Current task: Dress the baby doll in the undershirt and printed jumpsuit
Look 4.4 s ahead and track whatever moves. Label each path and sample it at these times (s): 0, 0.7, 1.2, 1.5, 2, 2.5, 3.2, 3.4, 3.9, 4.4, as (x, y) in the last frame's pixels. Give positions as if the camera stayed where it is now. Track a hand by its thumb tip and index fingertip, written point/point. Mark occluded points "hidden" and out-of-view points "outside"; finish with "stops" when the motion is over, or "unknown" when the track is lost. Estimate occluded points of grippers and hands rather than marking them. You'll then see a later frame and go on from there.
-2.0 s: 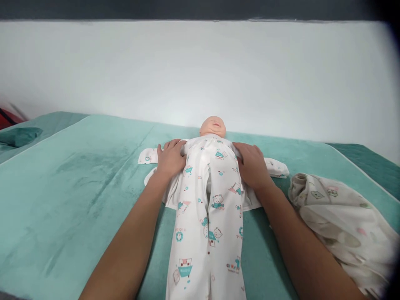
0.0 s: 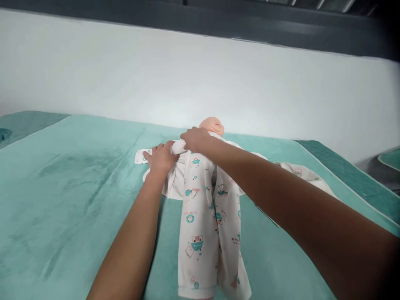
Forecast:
baby doll in printed jumpsuit: (211, 182) (214, 182) (210, 183) (210, 182) (209, 175) (207, 178) (199, 179) (200, 180) (196, 176) (191, 176)
white baby undershirt: (174, 182) (180, 176) (175, 180) (175, 179) (238, 180) (239, 178) (237, 177) (238, 176) (235, 173) (233, 174)
left hand: (177, 153)/(175, 144) (174, 152)/(165, 146) (173, 149)/(172, 145) (175, 151)/(173, 144) (192, 145)/(195, 138) (235, 154)/(233, 150) (232, 152)/(232, 148) (229, 152)/(230, 145) (224, 143)/(227, 138) (216, 141)/(219, 136)
right hand: (187, 147)/(187, 144) (195, 139)/(196, 134) (193, 136)/(186, 136) (236, 155)/(229, 144) (238, 152)/(238, 144) (240, 150)/(236, 147) (243, 150)/(239, 151) (244, 151)/(239, 151) (249, 150)/(243, 149) (252, 153)/(252, 146)

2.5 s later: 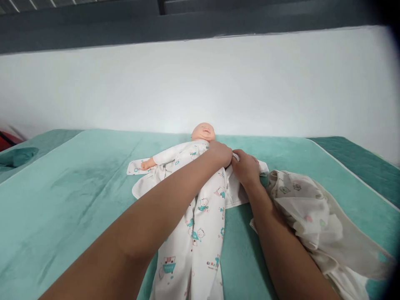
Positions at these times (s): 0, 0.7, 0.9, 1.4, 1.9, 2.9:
baby doll in printed jumpsuit: (199, 188) (192, 189) (193, 190) (185, 188) (179, 188) (183, 187)
white baby undershirt: (234, 188) (233, 187) (234, 186) (229, 182) (227, 183) (226, 184)
left hand: (228, 162)/(228, 157) (226, 160)/(227, 154) (222, 159)/(224, 151) (213, 151)/(218, 146) (204, 151)/(208, 144) (175, 146)/(180, 144)
right hand: (234, 157)/(231, 154) (238, 158)/(235, 158) (239, 159)/(235, 157) (244, 157)/(239, 155) (247, 161)/(248, 153) (234, 152)/(235, 146)

